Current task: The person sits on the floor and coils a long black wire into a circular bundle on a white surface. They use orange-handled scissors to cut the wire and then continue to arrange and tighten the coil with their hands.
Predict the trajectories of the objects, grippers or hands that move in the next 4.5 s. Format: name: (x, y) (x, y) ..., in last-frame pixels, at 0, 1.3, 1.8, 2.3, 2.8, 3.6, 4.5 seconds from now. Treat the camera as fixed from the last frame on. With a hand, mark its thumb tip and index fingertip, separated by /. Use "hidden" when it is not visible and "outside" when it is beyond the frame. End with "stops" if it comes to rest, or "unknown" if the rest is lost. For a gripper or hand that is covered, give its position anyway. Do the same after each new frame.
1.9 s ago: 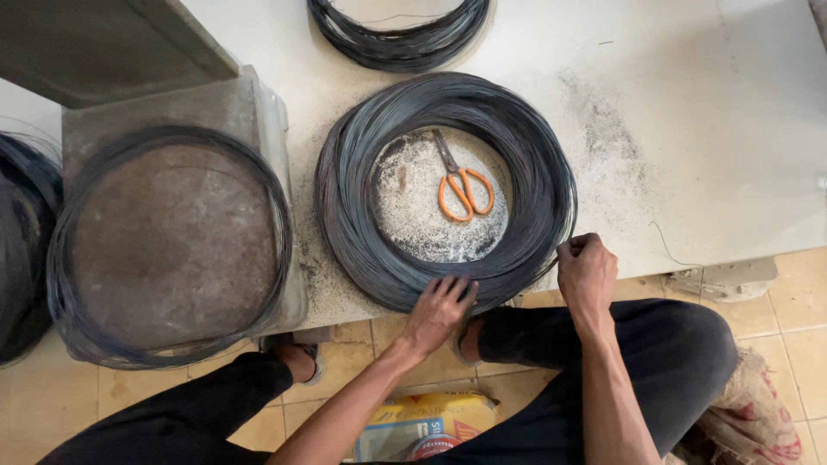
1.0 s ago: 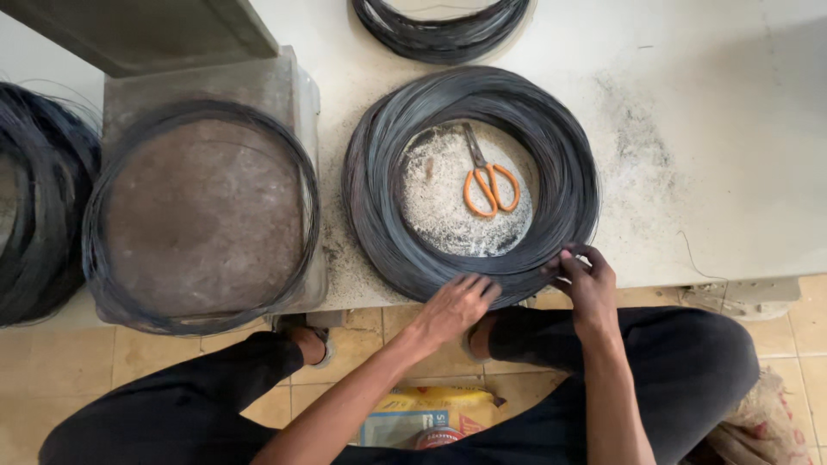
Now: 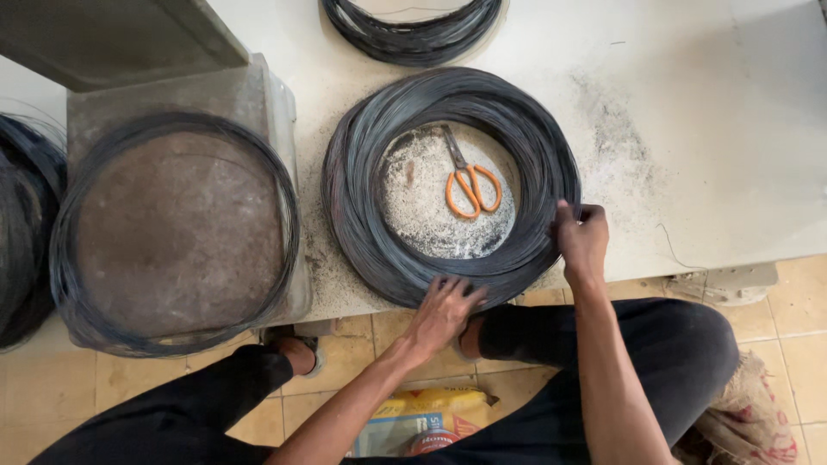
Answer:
left hand: (480, 303)/(486, 297) (389, 164)/(378, 137) (381, 160)/(374, 140) (451, 102)/(447, 75) (449, 98)/(448, 80) (457, 143)/(444, 72) (471, 304)/(477, 297)
right hand: (560, 203)/(569, 208) (582, 221)/(580, 202) (581, 230)/(581, 210) (571, 233)/(569, 213) (557, 237)/(564, 228) (566, 180)/(560, 188) (578, 253)/(585, 267)

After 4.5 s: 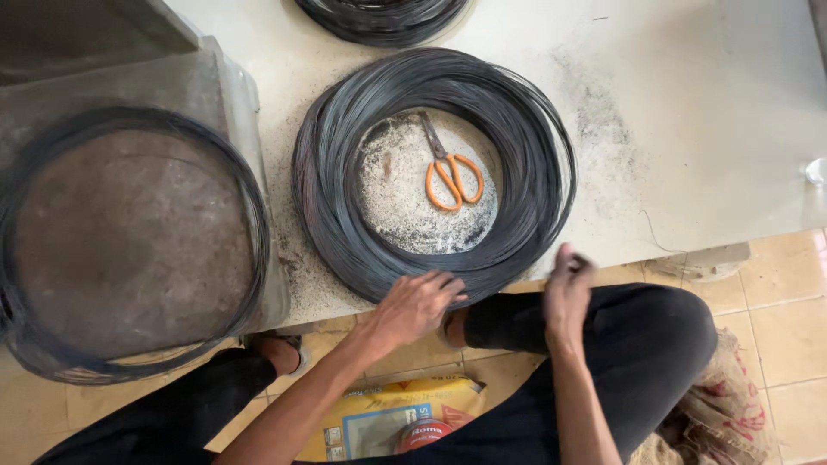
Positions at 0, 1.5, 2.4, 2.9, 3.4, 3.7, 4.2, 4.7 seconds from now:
left hand: (456, 300)/(462, 292) (441, 318)/(449, 306) (415, 102)/(416, 69) (398, 85)/(423, 63) (411, 90)/(424, 55) (400, 103)/(406, 67) (397, 54)/(390, 92) (402, 70)/(398, 78)
right hand: (564, 244)/(570, 256) (475, 96)/(502, 97) (527, 106)/(519, 89) (523, 101)/(522, 118) (433, 48)/(450, 84) (427, 46)/(437, 71) (415, 62)/(442, 87) (389, 60)/(408, 78)

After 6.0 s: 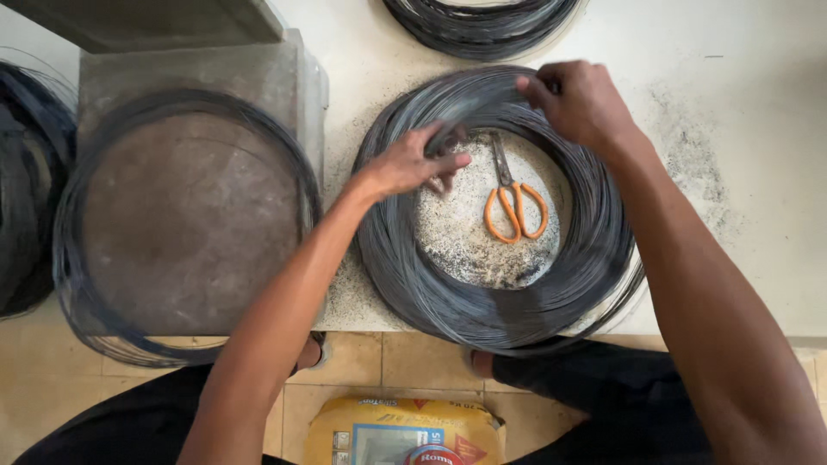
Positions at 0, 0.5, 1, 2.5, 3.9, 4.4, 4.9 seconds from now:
orange-handled scissors: (510, 196) (510, 196) (510, 196) (500, 213) (485, 344) (453, 329) (442, 335)
left hand: (470, 160)/(467, 144) (425, 115)/(437, 123) (419, 108)/(433, 119) (421, 269)/(418, 275) (426, 290)/(426, 285) (424, 301)/(424, 295) (425, 318)/(423, 313)
right hand: (514, 80)/(534, 107) (432, 308)/(440, 283) (467, 340)/(464, 325) (494, 235)/(512, 239) (490, 330)/(468, 337) (465, 311)/(431, 346) (439, 319)/(424, 348)

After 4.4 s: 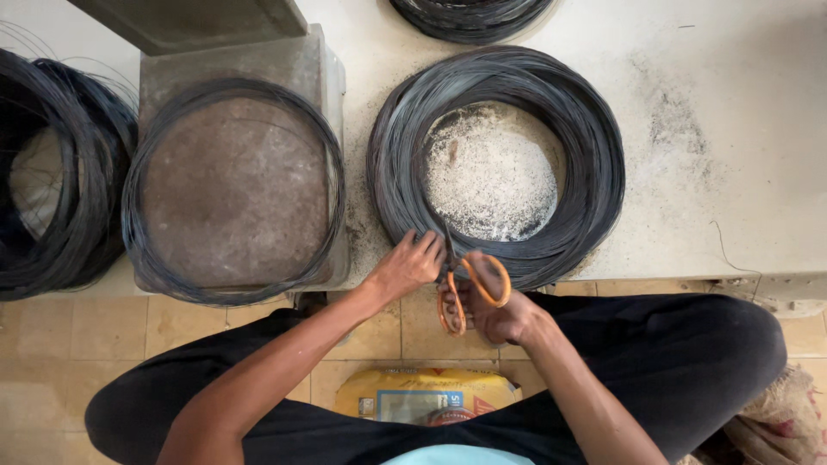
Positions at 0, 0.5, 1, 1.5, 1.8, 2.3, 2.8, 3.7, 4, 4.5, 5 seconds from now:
orange-handled scissors: (463, 276) (454, 281) (450, 285) (476, 282) (503, 198) (511, 189) (511, 189) (511, 189) (511, 189) (511, 189) (514, 180)
thin black wire loop: hidden hidden hidden hidden hidden hidden (502, 178) (317, 170) (231, 176) (225, 196) (225, 196)
left hand: (436, 253)/(436, 249) (437, 263)/(435, 261) (435, 263)/(433, 260) (435, 254)/(433, 252) (440, 256)/(440, 252) (436, 222)/(446, 216) (463, 294)/(464, 276) (275, 308)/(273, 299) (211, 310)/(207, 299) (405, 324)/(417, 307) (451, 241)/(461, 230)
right hand: (472, 254)/(444, 289) (449, 263)/(437, 289) (435, 290)/(434, 295) (456, 272)/(465, 289) (491, 211)/(507, 225) (493, 335)/(497, 334) (655, 213)/(629, 210) (439, 173)/(430, 164) (333, 171)/(333, 157) (461, 228)/(468, 222) (485, 200)/(533, 191)

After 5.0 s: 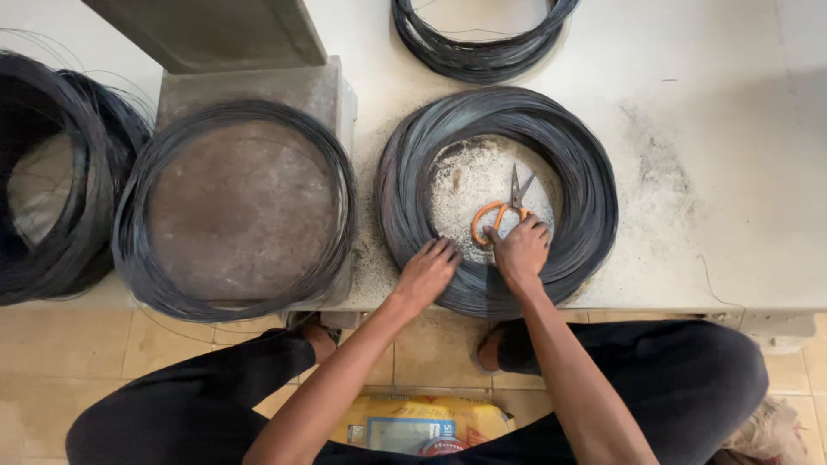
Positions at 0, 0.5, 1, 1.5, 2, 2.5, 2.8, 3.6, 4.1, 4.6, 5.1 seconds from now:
left hand: (451, 267)/(461, 257) (457, 273)/(459, 255) (472, 272)/(469, 252) (470, 269)/(470, 250) (470, 269)/(472, 251) (469, 269)/(470, 251) (471, 270)/(472, 251) (471, 273)/(470, 258) (470, 274)/(464, 264) (467, 243)/(469, 234) (432, 162)/(430, 154)
right hand: (484, 229)/(529, 223) (497, 241)/(516, 241) (499, 246)/(516, 247) (501, 246)/(517, 245) (502, 246)/(517, 244) (501, 247)/(518, 245) (503, 246)/(517, 246) (563, 270)/(595, 266) (597, 266)/(604, 276) (603, 270)/(611, 278) (603, 272)/(610, 280)

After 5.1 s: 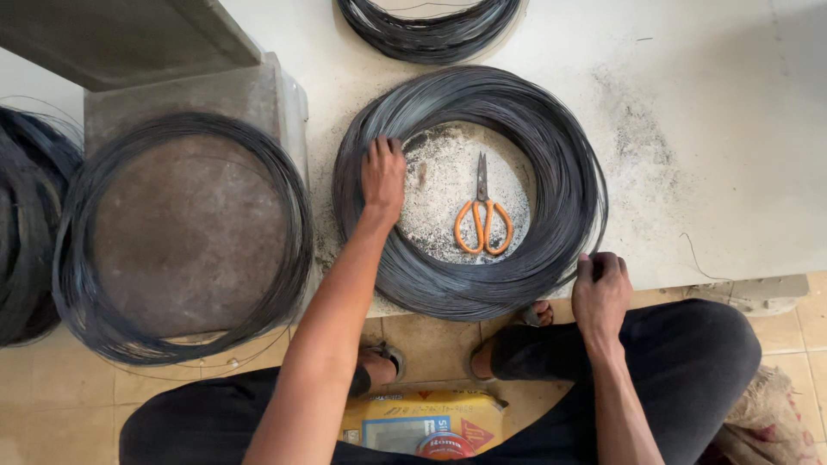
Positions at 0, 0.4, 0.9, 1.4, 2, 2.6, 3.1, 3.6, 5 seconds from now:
left hand: (393, 154)/(390, 145) (394, 158)/(392, 149) (387, 143)/(385, 133) (436, 211)/(443, 198) (478, 298)/(483, 284) (507, 302)/(507, 293) (510, 301)/(508, 298) (512, 295)/(511, 273) (429, 111)/(437, 96)
right hand: (584, 256)/(592, 263) (578, 254)/(601, 246) (488, 277)/(485, 259) (455, 297)/(455, 278) (565, 254)/(568, 263) (574, 259)/(572, 267) (573, 220)/(615, 211) (606, 193)/(607, 196) (582, 199)/(599, 199)

